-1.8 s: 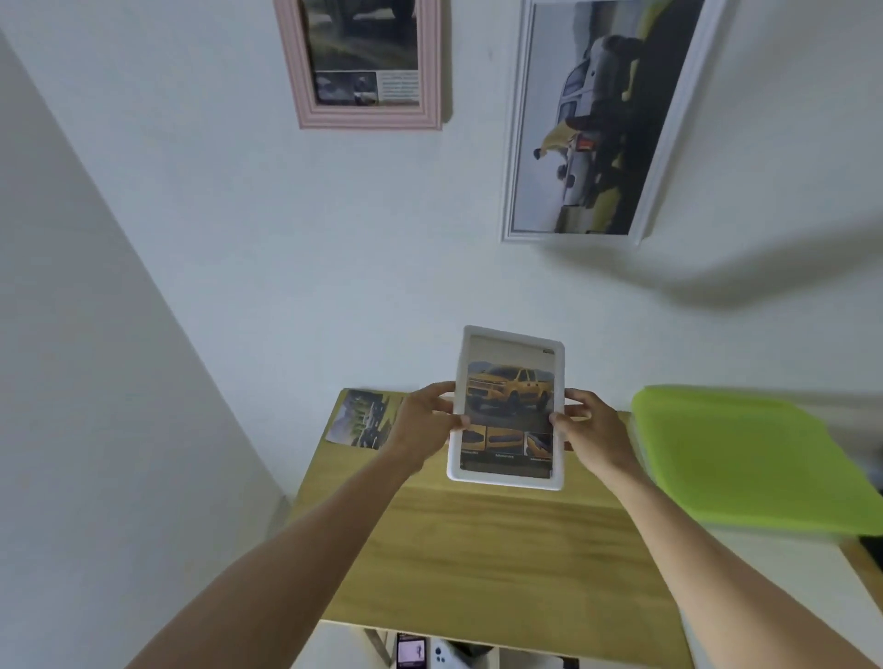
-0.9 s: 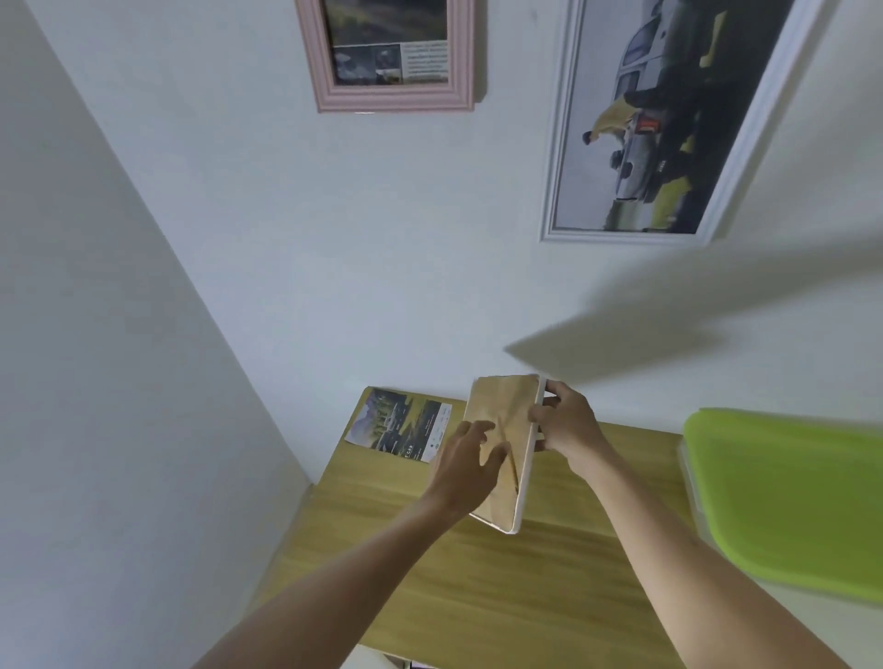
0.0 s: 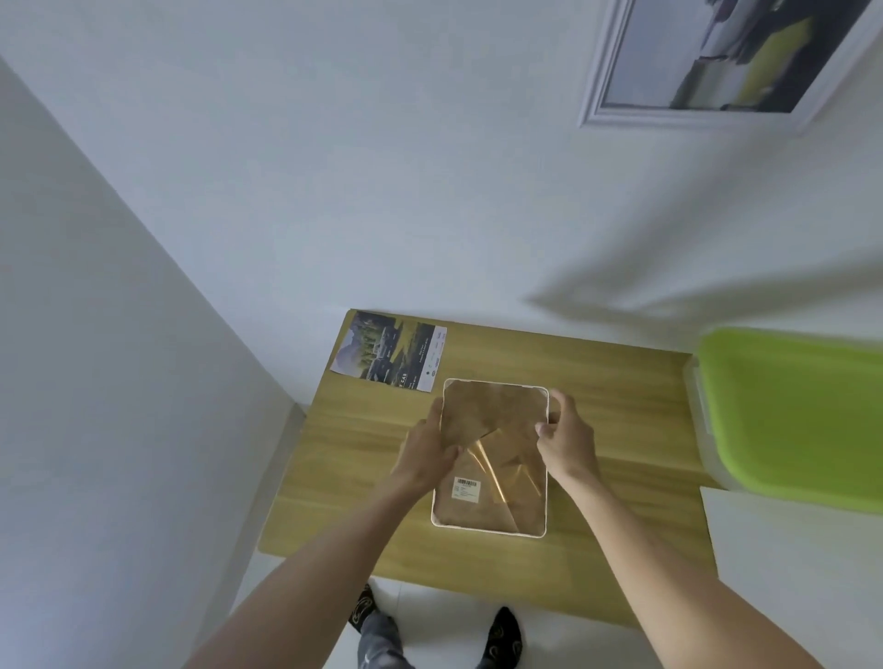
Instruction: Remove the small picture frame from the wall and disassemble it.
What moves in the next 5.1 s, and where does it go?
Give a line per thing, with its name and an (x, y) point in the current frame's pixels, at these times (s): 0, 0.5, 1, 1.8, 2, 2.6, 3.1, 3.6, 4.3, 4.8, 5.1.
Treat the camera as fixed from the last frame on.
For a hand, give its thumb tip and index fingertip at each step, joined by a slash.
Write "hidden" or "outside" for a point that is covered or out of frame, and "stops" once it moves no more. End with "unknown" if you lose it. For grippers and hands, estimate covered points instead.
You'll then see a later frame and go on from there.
small white picture frame: (491, 457) (487, 457) (485, 461) (469, 476) stops
brown frame backing board: (491, 457) (487, 457) (485, 461) (471, 473) (471, 474) (471, 477) (472, 459) (533, 430) (623, 423) stops
left hand: (458, 449)/(445, 395) (465, 452)/(448, 389) (462, 456)/(441, 397) (438, 414)/(434, 405) (438, 413)/(432, 405) (434, 446)/(433, 434) (440, 432)/(436, 409) (501, 446)/(495, 398) (595, 462)/(586, 416) (599, 465)/(586, 428) (575, 445)/(566, 407)
right hand: (546, 425)/(549, 392) (535, 423)/(531, 392) (513, 432)/(529, 403) (522, 449)/(518, 439) (517, 463)/(521, 450) (519, 474)/(525, 455) (520, 454)/(526, 435) (562, 443)/(577, 414) (653, 451)/(657, 433) (655, 457)/(653, 443) (638, 455)/(642, 432)

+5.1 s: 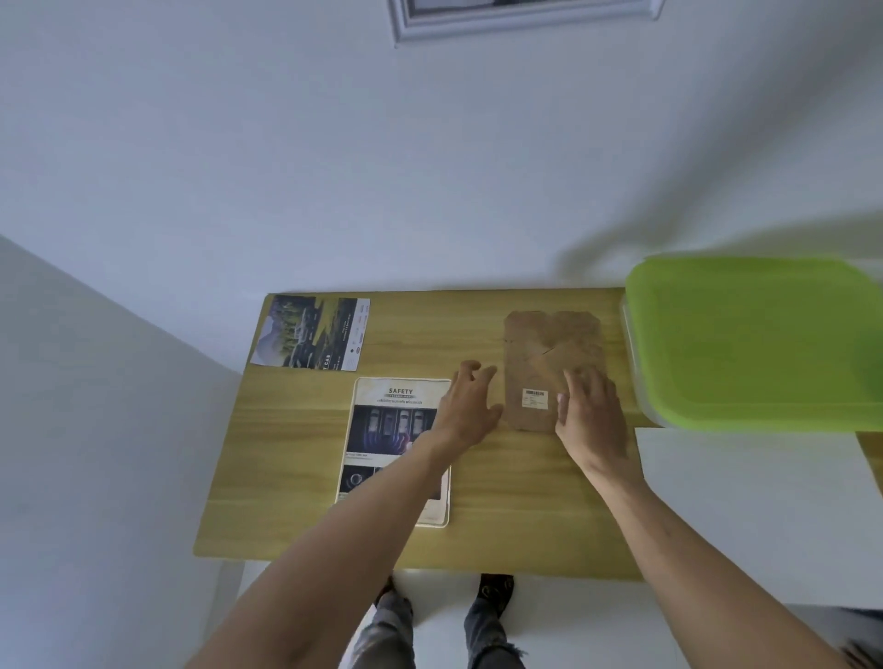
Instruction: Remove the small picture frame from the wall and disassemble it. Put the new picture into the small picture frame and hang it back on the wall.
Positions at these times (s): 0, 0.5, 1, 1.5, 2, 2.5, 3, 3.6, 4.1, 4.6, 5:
yellow truck picture with SAFETY page on reverse: (395, 446) (395, 446) (398, 450) (386, 442) (383, 452) (422, 464) (606, 515) (712, 516) (708, 514) (708, 504) (708, 504)
left hand: (499, 407)/(490, 367) (369, 479)/(353, 420) (363, 510)/(344, 439) (358, 502)/(344, 438) (340, 469)/(334, 432) (371, 488)/(373, 438) (562, 527)/(554, 485) (661, 525)/(658, 488) (668, 520)/(662, 505) (607, 503)/(571, 450) (460, 456)/(426, 417)
right hand: (567, 406)/(570, 382) (439, 472)/(447, 441) (408, 478)/(449, 448) (391, 472)/(405, 466) (402, 462)/(435, 438) (451, 473)/(465, 446) (646, 519)/(658, 497) (752, 513)/(762, 484) (756, 514)/(762, 487) (657, 494)/(661, 455) (516, 441)/(521, 410)

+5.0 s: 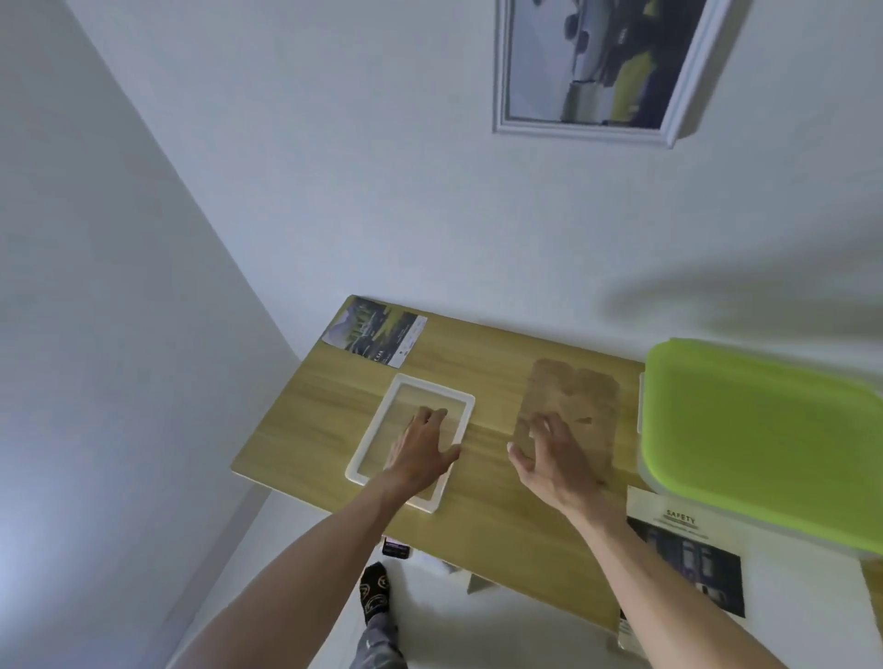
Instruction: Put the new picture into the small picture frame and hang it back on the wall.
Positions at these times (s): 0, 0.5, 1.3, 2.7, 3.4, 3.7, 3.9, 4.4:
mountain trucks picture with specification table on reverse: (375, 331) (375, 331) (376, 334) (438, 388) (411, 439) stops
left hand: (461, 446)/(443, 410) (365, 368)/(358, 345) (352, 353)/(350, 340) (397, 394)/(404, 360) (375, 434)/(381, 414) (380, 435)/(384, 407) stops
right hand: (511, 445)/(522, 423) (398, 371)/(409, 354) (363, 357)/(385, 330) (463, 391)/(476, 381) (440, 450)/(449, 437) (447, 449)/(454, 428) stops

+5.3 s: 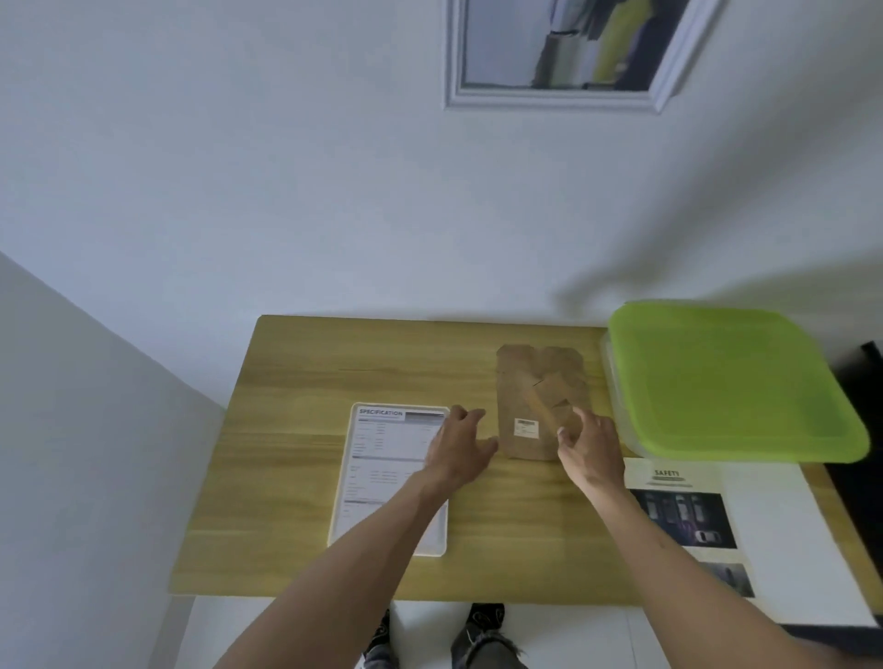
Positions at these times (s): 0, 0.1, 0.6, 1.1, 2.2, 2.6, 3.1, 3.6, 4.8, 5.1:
small white picture frame: (393, 477) (393, 477) (393, 477) (393, 477) (393, 477) (393, 477) (393, 477) (393, 477) (442, 442) (532, 450)
brown frame backing board: (544, 401) (543, 401) (526, 408) (422, 440) (400, 477) (399, 479) (403, 479) (402, 481) (455, 430) (535, 438)
left hand: (496, 437)/(480, 408) (515, 434)/(494, 411) (493, 430)/(490, 414) (367, 475)/(375, 452) (342, 505)/(334, 517) (340, 514)/(333, 515) (346, 516)/(378, 414) (348, 523)/(378, 414) (405, 453)/(415, 412) (521, 462)/(563, 449)
right hand: (564, 428)/(577, 407) (571, 429)/(588, 407) (567, 430)/(572, 418) (456, 488)/(462, 453) (430, 527)/(451, 499) (445, 516)/(444, 529) (432, 520)/(424, 417) (433, 521)/(422, 421) (496, 446)/(501, 420) (550, 370)/(561, 369)

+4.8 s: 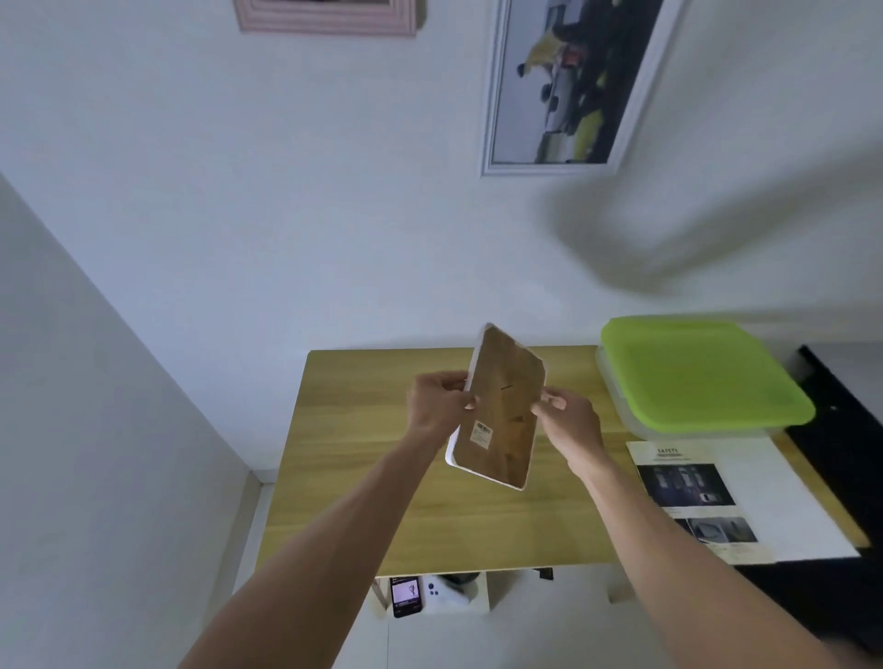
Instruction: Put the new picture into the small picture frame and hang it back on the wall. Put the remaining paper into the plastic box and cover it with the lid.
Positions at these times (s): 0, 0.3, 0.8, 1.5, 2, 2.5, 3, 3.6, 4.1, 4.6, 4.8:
small white picture frame: (495, 407) (572, 379) (703, 345) (856, 68) outside outside outside outside outside outside hidden
brown frame backing board: (499, 407) (581, 389) hidden hidden hidden hidden hidden hidden hidden hidden hidden
mountain trucks picture with specification table on reverse: hidden hidden (710, 343) (863, 63) outside outside outside outside outside hidden hidden
green plastic lid: (701, 372) (701, 372) (701, 372) (701, 372) (701, 372) (701, 372) (701, 372) (701, 372) (701, 372) (688, 378) (679, 382)
left hand: (473, 409)/(476, 380) (567, 384)/(596, 362) (695, 316)/(666, 283) (826, 20)/(801, 41) outside outside outside outside (745, 143)/(707, 137) (671, 368)/(624, 368) (671, 384)/(638, 393)
right hand: (537, 405)/(536, 390) (579, 317)/(583, 324) (772, 297)/(761, 276) outside outside outside outside outside (816, 154)/(818, 141) (760, 347)/(776, 337) (753, 350)/(770, 341)

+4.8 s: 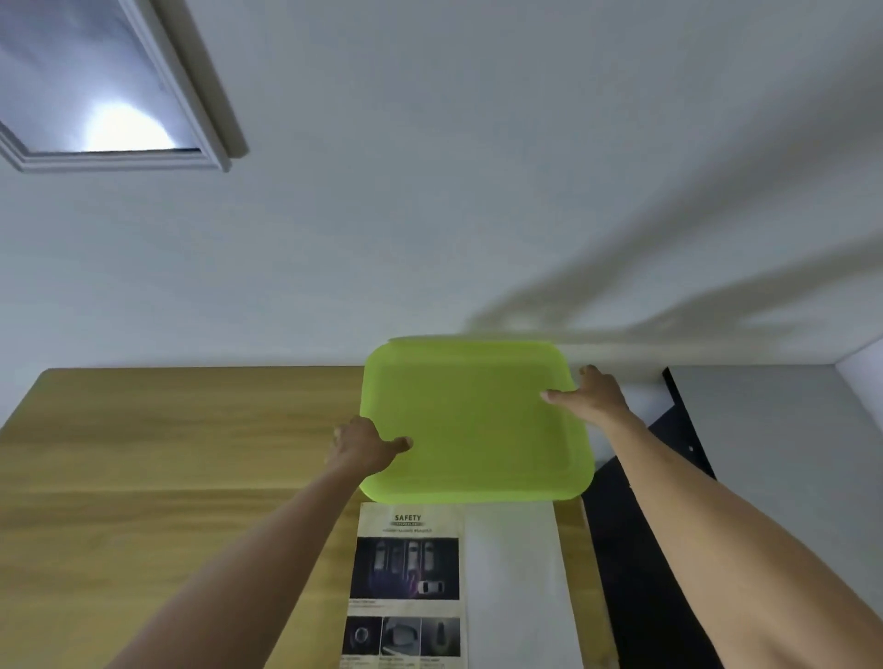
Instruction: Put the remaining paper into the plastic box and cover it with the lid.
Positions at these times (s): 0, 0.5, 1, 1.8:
green plastic lid: (473, 421) (473, 419) (473, 411) (277, 429)
left hand: (412, 440)/(370, 450) (408, 448)/(362, 434) (408, 444)/(356, 425) (203, 464)/(167, 437)
right hand: (539, 393)/(584, 376) (528, 396)/(561, 385) (542, 394)/(552, 374) (373, 416)/(379, 390)

